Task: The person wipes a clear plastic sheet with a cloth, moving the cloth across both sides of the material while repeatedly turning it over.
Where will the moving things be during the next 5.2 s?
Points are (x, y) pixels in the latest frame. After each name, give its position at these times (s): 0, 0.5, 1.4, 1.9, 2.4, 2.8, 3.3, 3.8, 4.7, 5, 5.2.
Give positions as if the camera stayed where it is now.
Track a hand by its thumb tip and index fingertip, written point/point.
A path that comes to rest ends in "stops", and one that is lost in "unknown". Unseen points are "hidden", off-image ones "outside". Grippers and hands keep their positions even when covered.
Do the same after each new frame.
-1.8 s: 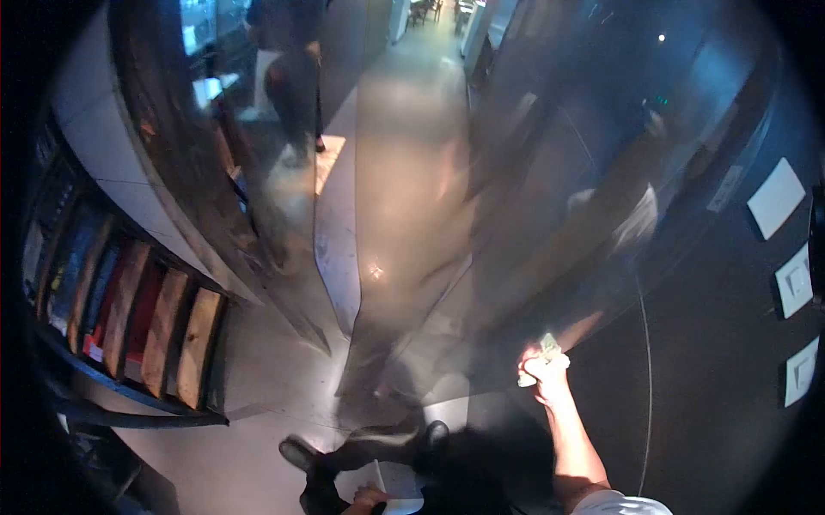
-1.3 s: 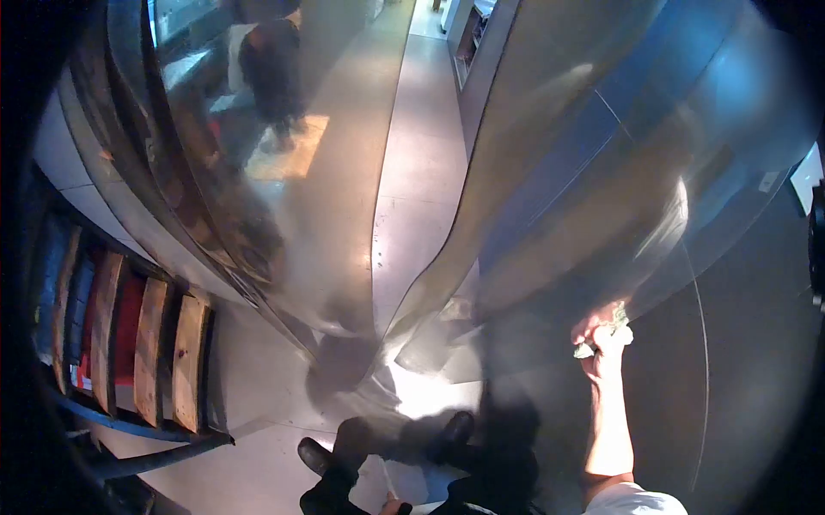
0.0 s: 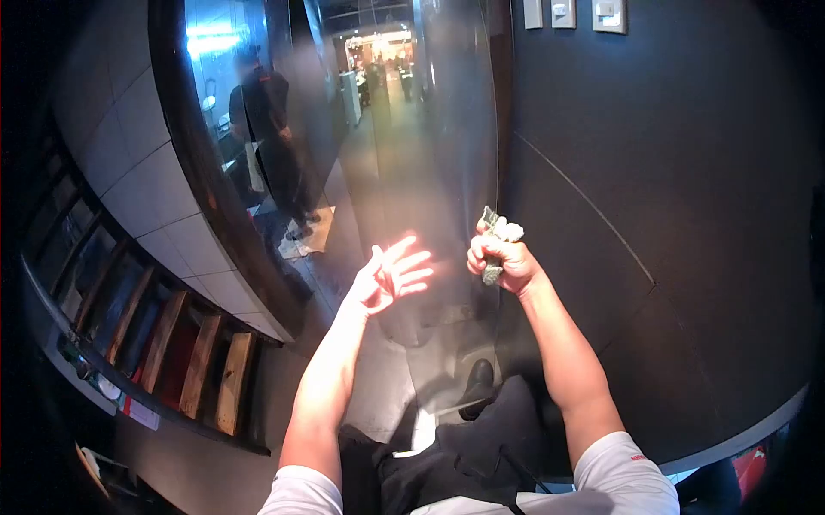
light green cloth: (495, 245) (399, 289) (362, 275) (366, 184) (479, 49) (427, 161) (440, 335) (515, 297) (427, 364) (479, 313) (486, 315)
clear plastic curtain strip: (432, 206) (416, 206) (416, 193) (407, 224) (416, 205) (413, 224) (415, 235) (419, 224) (407, 254) (412, 261) (413, 267)
left hand: (376, 245)/(413, 239) (420, 295)/(427, 276) (391, 300)/(396, 278) (386, 298)/(386, 270) (378, 300)/(383, 272) (381, 296)/(382, 279) (378, 351)/(399, 343) (380, 300)/(436, 287) (358, 312)/(417, 287) (361, 309)/(428, 295) (361, 308)/(424, 296)
right hand: (482, 242)/(479, 233) (406, 288)/(391, 264) (376, 308)/(368, 300) (381, 186)/(368, 183) (481, 44)/(480, 46) (434, 154)/(432, 142) (443, 330)/(438, 331) (522, 298)/(522, 287) (437, 366)/(429, 364) (487, 303)/(496, 299) (491, 288)/(502, 281)

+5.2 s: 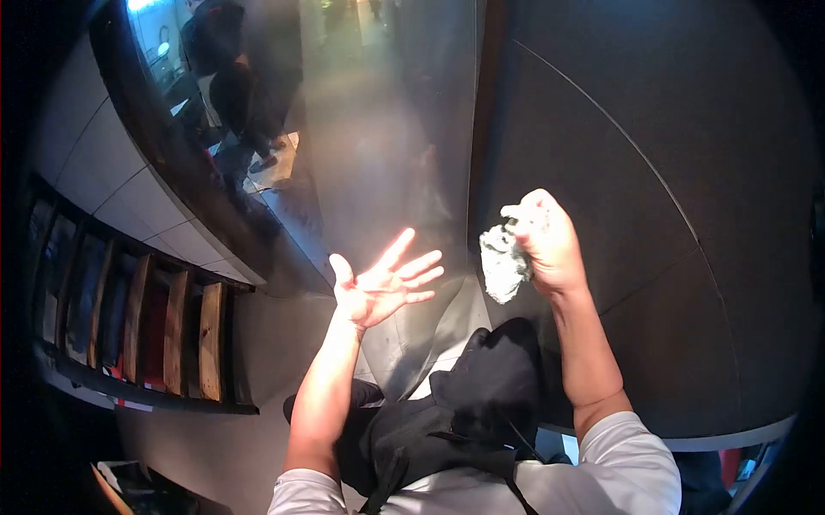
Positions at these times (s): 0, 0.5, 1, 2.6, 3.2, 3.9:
light green cloth: (503, 261) (406, 195) (403, 205) (434, 283) (443, 251) (449, 188)
clear plastic curtain strip: (393, 193) (375, 170) (390, 160) (389, 171) (381, 181) (408, 193)
left hand: (329, 257)/(411, 231) (338, 252)/(427, 237) (347, 253)/(429, 229) (363, 266)/(423, 230) (373, 275)/(434, 239) (337, 209)/(423, 186)
right hand: (512, 225)/(522, 213) (403, 98)/(424, 72) (386, 224)/(409, 179) (408, 329)/(414, 295) (428, 254)/(458, 220) (445, 190)/(444, 174)

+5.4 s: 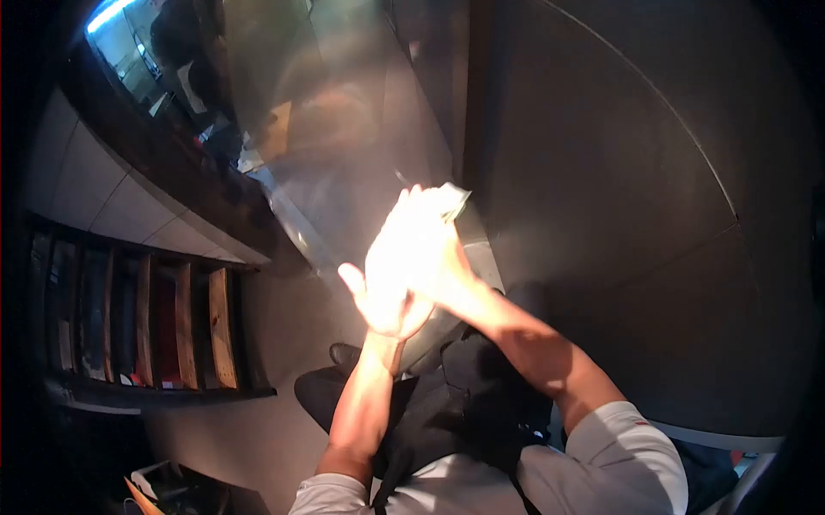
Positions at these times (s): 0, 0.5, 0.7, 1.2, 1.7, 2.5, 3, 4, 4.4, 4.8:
light green cloth: (438, 209) (475, 212) (384, 328) (438, 250) (497, 217) (439, 219) (406, 291) (422, 291) (405, 309) (400, 332)
clear plastic curtain strip: (355, 161) (365, 174) (362, 167) (376, 193) (353, 197) (372, 181) (363, 187) (372, 199) (380, 184) (386, 176)
right hand: (387, 270)/(390, 219) (403, 244)/(409, 213) (375, 346)/(363, 318) (434, 225)/(447, 225) (529, 196)/(520, 191) (449, 203)/(445, 193) (395, 330)/(381, 300) (400, 300)/(396, 266) (401, 325)/(386, 292) (394, 341)/(381, 305)

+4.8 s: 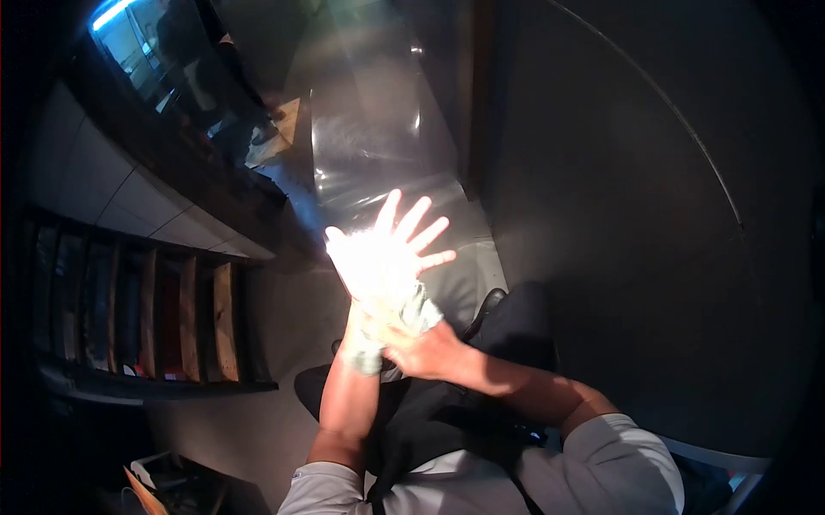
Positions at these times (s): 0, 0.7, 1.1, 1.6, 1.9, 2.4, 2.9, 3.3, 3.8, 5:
light green cloth: (393, 319) (396, 249) (369, 233) (362, 296) (418, 218) (437, 233) (395, 283) (407, 287) (436, 254) (368, 322)
clear plastic curtain strip: (380, 167) (348, 166) (366, 159) (386, 160) (381, 147) (414, 190) (392, 185) (376, 183) (374, 193) (383, 217)
left hand: (329, 227)/(406, 191) (292, 219)/(364, 172) (319, 217)/(392, 176) (334, 225)/(408, 196) (337, 234)/(416, 197) (372, 247)/(429, 235) (331, 234)/(386, 191) (296, 239)/(355, 191) (294, 246)/(356, 199) (298, 259)/(377, 216)
right hand: (388, 328)/(375, 293) (364, 287)/(353, 263) (348, 271)/(335, 230) (347, 320)/(329, 290) (399, 237)/(400, 206) (427, 240)/(420, 202) (394, 301)/(388, 265) (388, 308)/(384, 266) (416, 260)/(429, 216) (364, 347)/(351, 318)

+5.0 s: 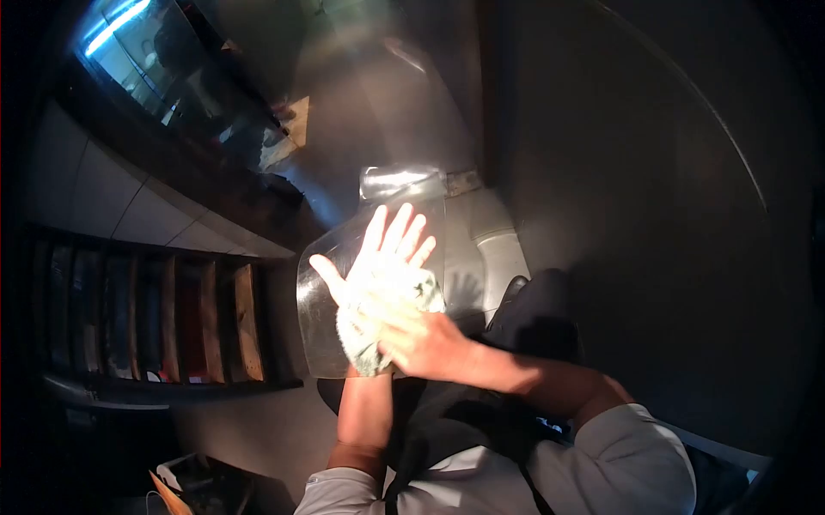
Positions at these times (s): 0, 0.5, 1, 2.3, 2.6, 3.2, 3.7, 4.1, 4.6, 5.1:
light green cloth: (384, 313) (383, 314) (356, 315) (422, 263) (423, 262) (409, 241) (402, 221) (391, 241) (401, 196) (400, 209)
clear plastic curtain strip: (393, 206) (397, 203) (407, 209) (420, 173) (437, 178) (403, 168) (390, 172) (397, 176) (390, 173) (407, 169)
left hand: (310, 254)/(387, 206) (352, 240)/(407, 226) (312, 262)/(366, 214) (343, 256)/(387, 216) (342, 261)/(393, 218) (325, 243)/(385, 196) (303, 246)/(363, 194) (312, 247)/(367, 198) (324, 234)/(398, 190) (328, 226)/(390, 189)
right hand: (381, 338)/(367, 309) (376, 343)/(360, 314) (352, 346)/(343, 325) (388, 296)/(383, 290) (380, 305)/(377, 297) (395, 273)/(393, 259) (386, 258)/(383, 241) (389, 268)/(378, 244) (394, 230)/(385, 210) (382, 266)/(379, 247)

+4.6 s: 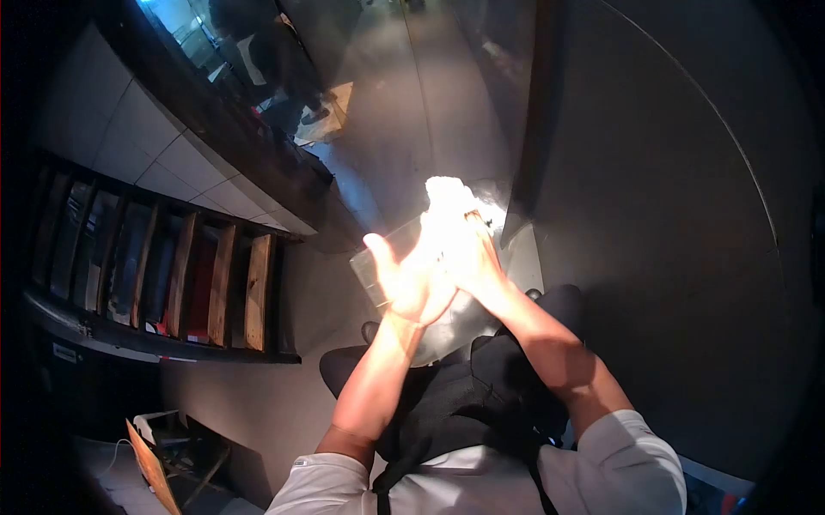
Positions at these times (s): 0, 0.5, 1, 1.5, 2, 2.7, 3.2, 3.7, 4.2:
light green cloth: (451, 212) (447, 225) (461, 205) (446, 235) (456, 234) (485, 274) (473, 270) (427, 283) (432, 288)
clear plastic curtain strip: (445, 187) (462, 186) (426, 185) (444, 199) (450, 185) (449, 215) (472, 222) (450, 217) (436, 210)
left hand: (365, 237)/(451, 206) (373, 231)/(439, 201) (334, 224)/(415, 186) (362, 258)/(434, 219) (371, 254)/(437, 215) (376, 283)/(432, 253) (401, 298)/(392, 295) (406, 271)/(450, 253) (384, 253)/(437, 224)
right hand: (437, 246)/(432, 223) (419, 280)/(418, 259) (453, 226)/(447, 218) (442, 262)/(444, 239) (428, 249)/(423, 223) (492, 248)/(482, 250) (464, 268)/(456, 254) (410, 307)/(416, 287) (424, 321)/(413, 298)

